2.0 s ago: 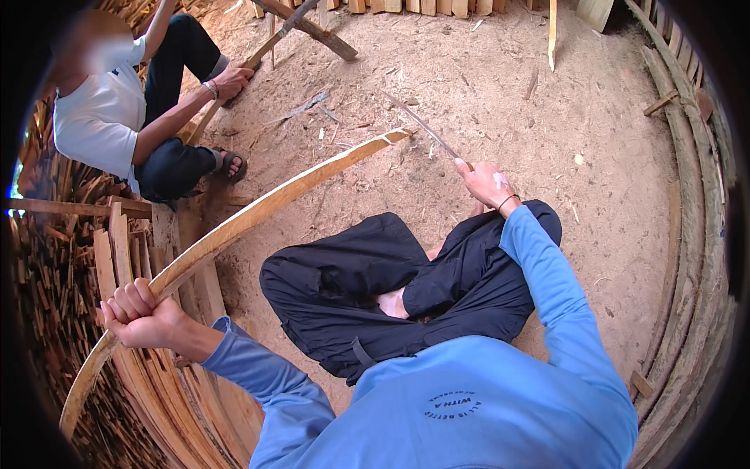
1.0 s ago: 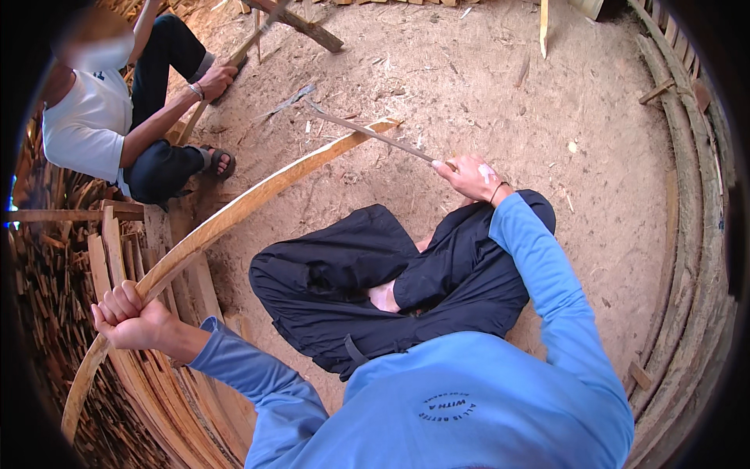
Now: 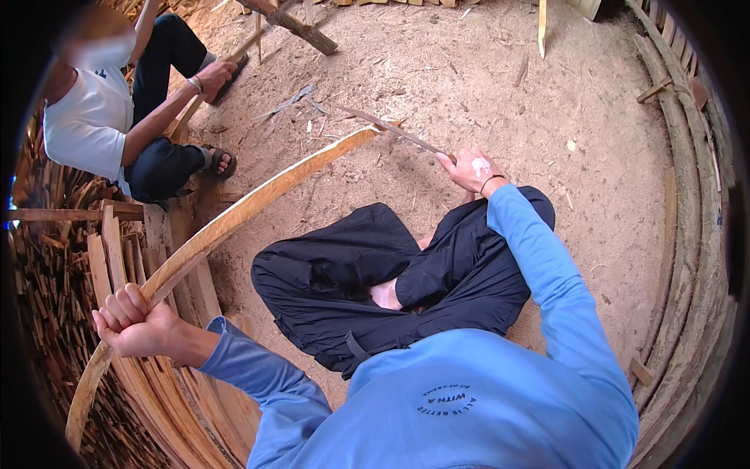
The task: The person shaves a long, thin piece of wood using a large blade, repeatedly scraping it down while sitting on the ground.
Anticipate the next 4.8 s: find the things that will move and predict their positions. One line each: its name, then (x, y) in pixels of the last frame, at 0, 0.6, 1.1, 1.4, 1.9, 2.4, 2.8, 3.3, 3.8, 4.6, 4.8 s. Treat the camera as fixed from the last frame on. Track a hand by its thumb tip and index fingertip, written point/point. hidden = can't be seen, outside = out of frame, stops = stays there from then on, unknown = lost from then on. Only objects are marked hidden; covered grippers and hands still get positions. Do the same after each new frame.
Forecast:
long thin wooden strip: (217, 231) (213, 239) (215, 241) (208, 234) (204, 224) (199, 235) (206, 228) (210, 228) (215, 224) (211, 237) (213, 238)
machete with wooden handle: (408, 136) (405, 133) (393, 118) (379, 147) (393, 138) (365, 141) (378, 136) (376, 139) (400, 132) (341, 175) (354, 165)
left hand: (95, 309)/(120, 334) (89, 324)/(120, 351) (88, 327)/(122, 352) (87, 310)/(115, 335) (84, 292)/(108, 318) (86, 302)/(111, 326) (86, 297)/(110, 321) (85, 305)/(111, 329) (88, 309)/(114, 332) (92, 342)/(124, 345) (92, 363)/(127, 349)
right hand: (439, 157)/(458, 166) (439, 159)/(457, 166) (429, 153)/(446, 182) (408, 181)/(422, 194) (417, 168)/(434, 182) (408, 172)/(425, 188) (414, 162)/(432, 172) (414, 164)/(429, 178) (426, 162)/(442, 177) (390, 219)/(413, 230) (399, 211)/(420, 229)

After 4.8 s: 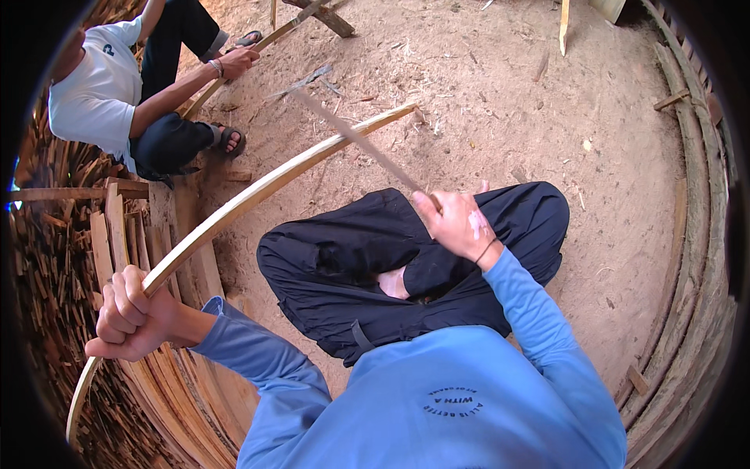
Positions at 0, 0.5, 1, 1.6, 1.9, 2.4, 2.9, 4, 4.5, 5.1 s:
long thin wooden strip: (220, 218) (216, 222) (214, 234) (215, 220) (213, 232) (201, 232) (208, 245) (208, 235) (212, 225) (208, 221)
machete with wooden handle: (370, 149) (351, 165) (306, 202) (359, 159) (369, 151) (327, 168) (332, 172) (318, 170) (358, 149) (353, 150)
left hand: (88, 348)/(125, 333) (90, 339)/(126, 332) (100, 365)/(134, 349) (92, 362)/(125, 345) (95, 361)/(127, 345) (88, 341)/(123, 334) (105, 377)/(136, 356) (96, 357)/(129, 346) (88, 343)/(124, 336) (81, 334)/(117, 330)
right hand: (415, 199)/(435, 219) (401, 219)/(427, 229) (385, 248)/(418, 251) (413, 214)/(434, 229) (411, 208)/(433, 224) (388, 226)/(417, 237) (410, 226)/(435, 239) (400, 221)/(424, 228) (408, 199)/(430, 212) (403, 216)/(426, 220)

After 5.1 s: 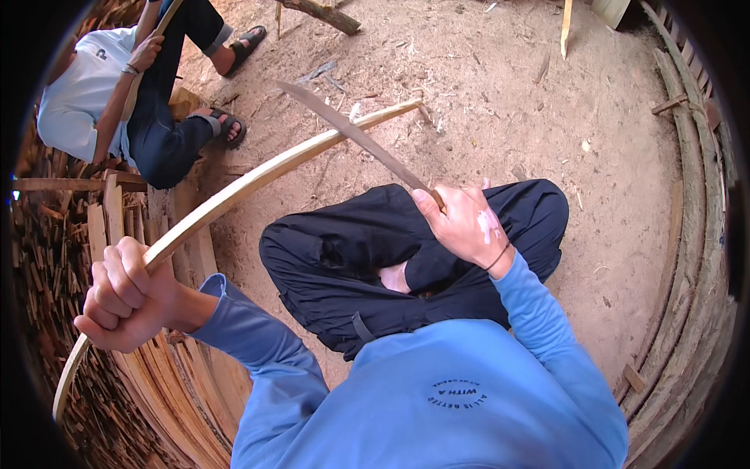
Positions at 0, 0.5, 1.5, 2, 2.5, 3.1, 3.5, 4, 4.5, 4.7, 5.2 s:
long thin wooden strip: (218, 204) (216, 196) (218, 204) (239, 206) (235, 206) (240, 214) (241, 215) (240, 207) (241, 208) (241, 207) (233, 200)
machete with wooden handle: (364, 141) (332, 155) (366, 140) (363, 145) (331, 168) (392, 137) (396, 132) (375, 138) (397, 128) (399, 127) (380, 132)
left hand: (77, 318)/(116, 316) (79, 307)/(117, 310) (79, 321)/(118, 318) (99, 369)/(132, 344) (101, 354)/(132, 335) (117, 375)/(141, 347) (117, 373)/(142, 347) (112, 365)/(136, 340) (111, 366)/(135, 340) (108, 362)/(133, 337) (95, 335)/(124, 319)
right hand: (412, 207)/(434, 212) (405, 214)/(429, 222) (424, 192)/(441, 209) (427, 199)/(445, 218) (394, 219)/(423, 231) (433, 181)/(452, 204) (442, 177)/(458, 199) (426, 185)/(440, 202) (437, 169)/(453, 188) (434, 168)/(451, 189) (421, 168)/(445, 185)

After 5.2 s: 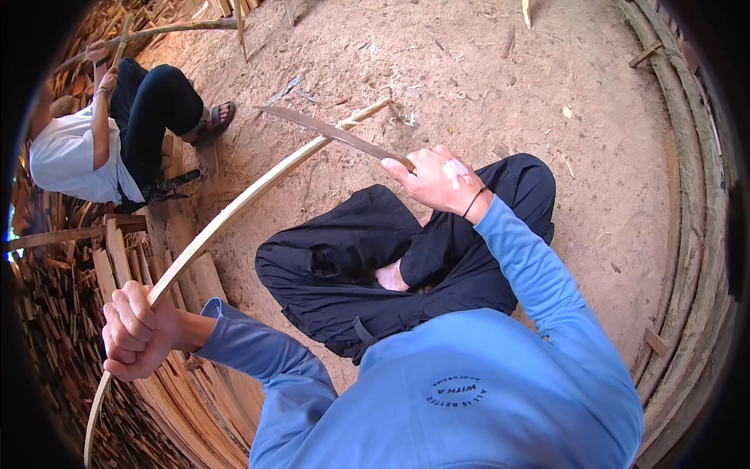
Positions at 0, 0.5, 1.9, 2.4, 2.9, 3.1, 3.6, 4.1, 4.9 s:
long thin wooden strip: (212, 229) (216, 234) (182, 216) (201, 224) (214, 273) (212, 293) (191, 295) (191, 293) (187, 274)
machete with wooden handle: (345, 137) (351, 135) (365, 114) (367, 117) (368, 121) (364, 123) (350, 123) (353, 128) (367, 125)
left hand: (109, 364)/(134, 349) (119, 381)/(144, 364) (77, 293)/(111, 312) (93, 317)/(123, 343) (133, 357)/(167, 374) (148, 356)/(179, 370) (151, 328)/(177, 340) (147, 324)/(174, 333) (124, 322)/(157, 337)
right hand: (389, 164)/(419, 177) (397, 163)/(422, 181) (405, 139)/(426, 152) (409, 145)/(427, 156) (415, 146)/(432, 155) (412, 148)/(430, 155) (403, 149)/(429, 152) (392, 156)/(417, 159) (401, 157)/(420, 163)

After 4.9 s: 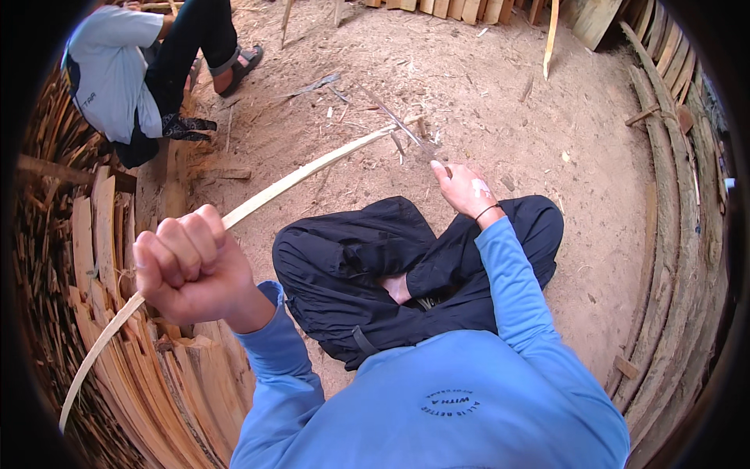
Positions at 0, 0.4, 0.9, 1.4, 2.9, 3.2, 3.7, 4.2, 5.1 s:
long thin wooden strip: (246, 209) (272, 157) (287, 148) (292, 158) (281, 146) (283, 144) (299, 149) (300, 134) (268, 149)
machete with wooden handle: (408, 131) (405, 125) (405, 126) (409, 128) (407, 127) (412, 125) (415, 124) (446, 100) (388, 143)
left hand: (136, 250)/(174, 283) (103, 206)/(132, 252) (98, 203)/(127, 256) (107, 219)/(136, 269) (101, 193)/(120, 245) (103, 187)/(126, 244) (105, 194)/(143, 260) (102, 151)/(129, 222) (100, 180)/(123, 225)
right hand: (436, 165)/(445, 176) (432, 164)/(440, 185) (435, 163)/(443, 186) (436, 163)/(443, 186) (437, 168)/(449, 182) (443, 160)/(460, 166) (449, 158)/(466, 165) (472, 138)/(478, 161) (426, 190)/(438, 198)

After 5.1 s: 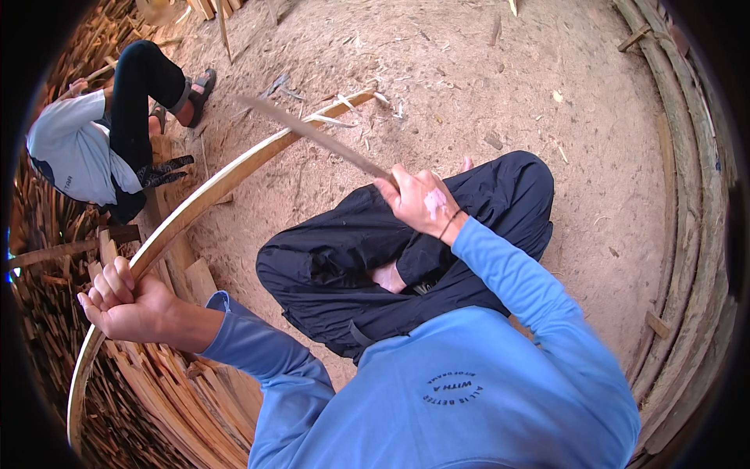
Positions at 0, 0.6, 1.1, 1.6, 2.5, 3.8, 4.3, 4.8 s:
long thin wooden strip: (199, 203) (200, 205) (205, 210) (209, 214) (213, 227) (208, 232) (210, 226) (211, 233)
machete with wooden handle: (328, 143) (347, 121) (344, 124) (363, 122) (319, 151) (297, 164) (338, 139) (331, 146)
left hand: (83, 288)/(109, 313) (86, 295)/(115, 321) (93, 313)/(122, 331) (99, 328)/(129, 340) (117, 344)/(142, 348) (116, 333)/(141, 343) (106, 345)/(137, 352) (117, 337)/(144, 347)
right hand: (380, 182)/(401, 186) (386, 157)/(405, 166) (392, 156)/(409, 168) (395, 154)/(401, 180) (377, 189)/(401, 200) (373, 205)/(397, 209) (390, 182)/(414, 192) (384, 187)/(412, 186)

